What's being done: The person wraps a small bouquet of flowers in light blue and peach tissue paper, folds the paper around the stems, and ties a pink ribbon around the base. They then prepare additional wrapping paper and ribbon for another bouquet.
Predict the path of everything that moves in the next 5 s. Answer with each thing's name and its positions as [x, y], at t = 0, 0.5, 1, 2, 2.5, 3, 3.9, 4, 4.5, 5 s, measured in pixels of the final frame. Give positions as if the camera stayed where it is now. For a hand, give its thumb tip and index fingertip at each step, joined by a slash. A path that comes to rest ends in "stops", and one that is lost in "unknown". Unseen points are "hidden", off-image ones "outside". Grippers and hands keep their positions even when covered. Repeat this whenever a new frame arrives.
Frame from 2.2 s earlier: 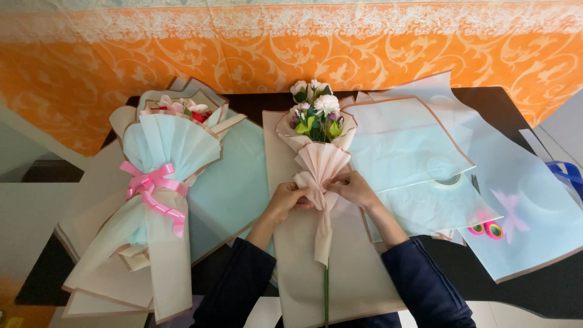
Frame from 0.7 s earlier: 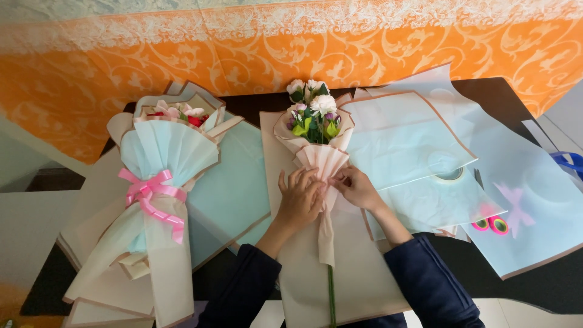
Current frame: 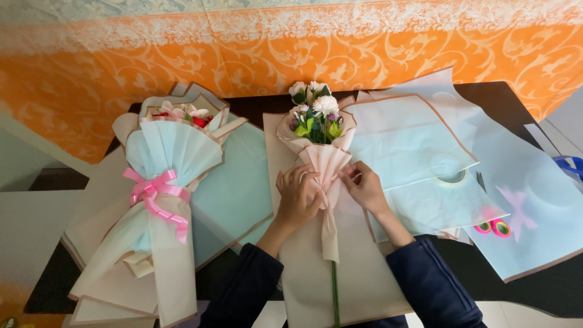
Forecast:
small flower bouquet in peach paper: [322, 161] [321, 161] [320, 162] [322, 160] [288, 167] [259, 174] stops
small light blue wrapping sheet: [408, 140] [408, 140] [408, 140] [408, 140] [408, 140] [408, 140] [442, 130] [448, 125] [456, 122] [456, 122]
small light blue wrapping sheet: [431, 197] [431, 197] [431, 197] [431, 197] [431, 197] [431, 197] [448, 175] [453, 171] [464, 172] [464, 172]
left hand: [320, 194]/[320, 176] [313, 189]/[303, 165] [315, 189]/[303, 167] [322, 190]/[301, 162] [289, 202]/[253, 171] [353, 231]/[342, 192] [407, 225]/[374, 182] [404, 220]/[373, 180] [389, 208]/[372, 169] [391, 195]/[372, 163]
right hand: [340, 174]/[347, 175] [335, 190]/[346, 179] [329, 195]/[340, 179] [325, 198]/[339, 176] [297, 210]/[308, 181] [302, 211]/[306, 189] [393, 187]/[396, 166] [400, 183]/[403, 162] [385, 191]/[380, 171] [381, 201]/[391, 161]

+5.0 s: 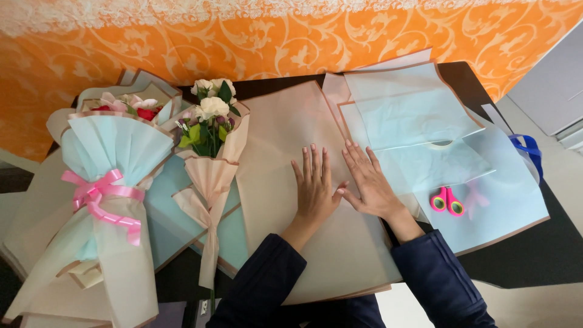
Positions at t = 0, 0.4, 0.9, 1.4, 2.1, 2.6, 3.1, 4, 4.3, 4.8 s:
left hand: [347, 183]/[326, 151] [347, 182]/[326, 152] [352, 189]/[327, 153] [344, 180]/[312, 150] [329, 174]/[320, 148] [344, 182]/[323, 149] [342, 179]/[328, 150] [345, 188]/[343, 191] [343, 193]/[338, 207] [338, 174]/[333, 204]
right hand: [335, 190]/[342, 149] [331, 197]/[342, 151] [330, 199]/[341, 151] [331, 196]/[345, 150] [330, 196]/[335, 154] [327, 198]/[323, 163] [327, 197]/[323, 162] [330, 192]/[327, 170] [335, 192]/[333, 188] [329, 197]/[331, 185]

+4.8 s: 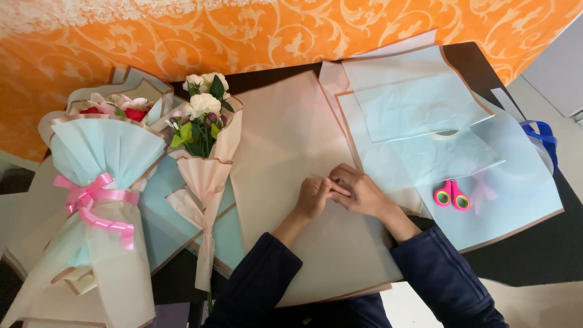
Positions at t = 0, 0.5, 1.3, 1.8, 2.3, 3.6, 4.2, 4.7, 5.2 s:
left hand: [335, 171]/[330, 203] [321, 165]/[323, 195] [303, 160]/[315, 191] [333, 177]/[332, 203] [298, 160]/[324, 183] [329, 167]/[324, 199] [307, 162]/[315, 194] [321, 180]/[312, 232] [312, 169]/[309, 216]
right hand: [327, 194]/[328, 182] [319, 192]/[325, 197] [316, 196]/[320, 200] [320, 201]/[324, 201] [312, 200]/[313, 200] [322, 188]/[314, 176] [331, 173]/[315, 185] [320, 212]/[312, 204] [322, 203]/[311, 183]

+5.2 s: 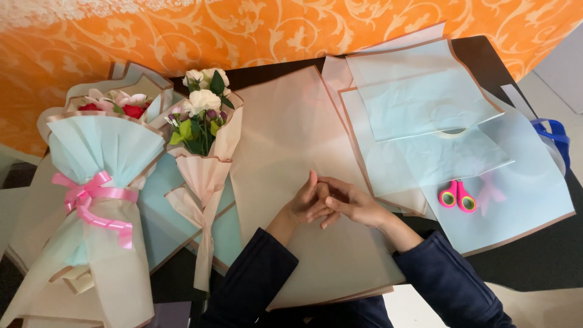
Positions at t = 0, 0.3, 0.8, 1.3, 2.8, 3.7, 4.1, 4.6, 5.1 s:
left hand: [314, 169]/[310, 216] [315, 168]/[318, 198] [322, 166]/[322, 195] [311, 161]/[319, 189] [338, 180]/[327, 187] [351, 190]/[344, 181] [357, 198]/[348, 178] [350, 195]/[337, 190] [354, 200]/[348, 176]
right hand: [324, 204]/[313, 183] [321, 196]/[315, 171] [321, 192]/[313, 172] [321, 190]/[317, 170] [362, 157]/[364, 191] [355, 163]/[353, 194] [373, 155]/[361, 191] [371, 159]/[354, 192] [371, 159]/[355, 194]

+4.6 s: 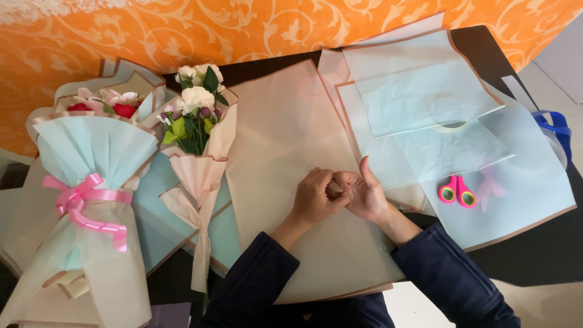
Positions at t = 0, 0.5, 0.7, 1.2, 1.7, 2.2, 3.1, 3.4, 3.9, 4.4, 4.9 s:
left hand: [348, 193]/[335, 187] [353, 198]/[346, 173] [349, 194]/[341, 179] [348, 195]/[342, 179] [353, 201]/[345, 177] [332, 191]/[346, 169] [339, 187]/[341, 164] [322, 176]/[332, 154] [333, 174]/[333, 164] [339, 192]/[322, 161] [337, 191]/[322, 162]
right hand: [369, 155]/[353, 190] [369, 155]/[354, 192] [364, 159]/[347, 190] [365, 160]/[349, 194] [368, 158]/[347, 201] [371, 160]/[331, 195] [362, 166]/[334, 186] [344, 174]/[333, 177] [355, 177]/[360, 183] [345, 174]/[346, 157] [353, 173]/[360, 146]

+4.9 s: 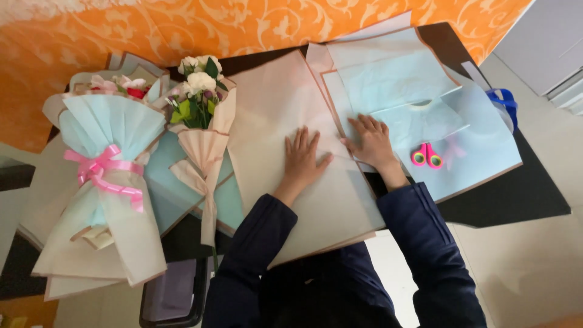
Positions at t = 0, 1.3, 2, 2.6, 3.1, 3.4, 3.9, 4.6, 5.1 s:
large peach wrapping sheet: [291, 159] [308, 163] [309, 131] [323, 121] [322, 150] [322, 152] [323, 179] [324, 179] [320, 178]
small light blue wrapping sheet: [390, 71] [390, 71] [390, 71] [390, 71] [405, 69] [417, 71] [328, 84] [310, 97] [312, 99]
small light blue wrapping sheet: [401, 118] [401, 118] [401, 118] [401, 118] [401, 118] [401, 118] [401, 118] [401, 118] [411, 97]
left hand: [332, 156]/[318, 133] [260, 157]/[248, 152] [235, 121]/[242, 107] [271, 124]/[270, 109] [270, 134]/[272, 122] [272, 128]/[269, 128] [271, 112]/[275, 121] [271, 128]/[272, 112] [271, 134]/[274, 118]
right hand: [345, 141]/[349, 119] [343, 157]/[349, 141] [348, 113]/[349, 94] [363, 136]/[372, 120] [389, 109]/[374, 100] [406, 88]/[403, 83] [308, 144]/[302, 138] [372, 136]/[388, 110] [437, 116]/[469, 105]

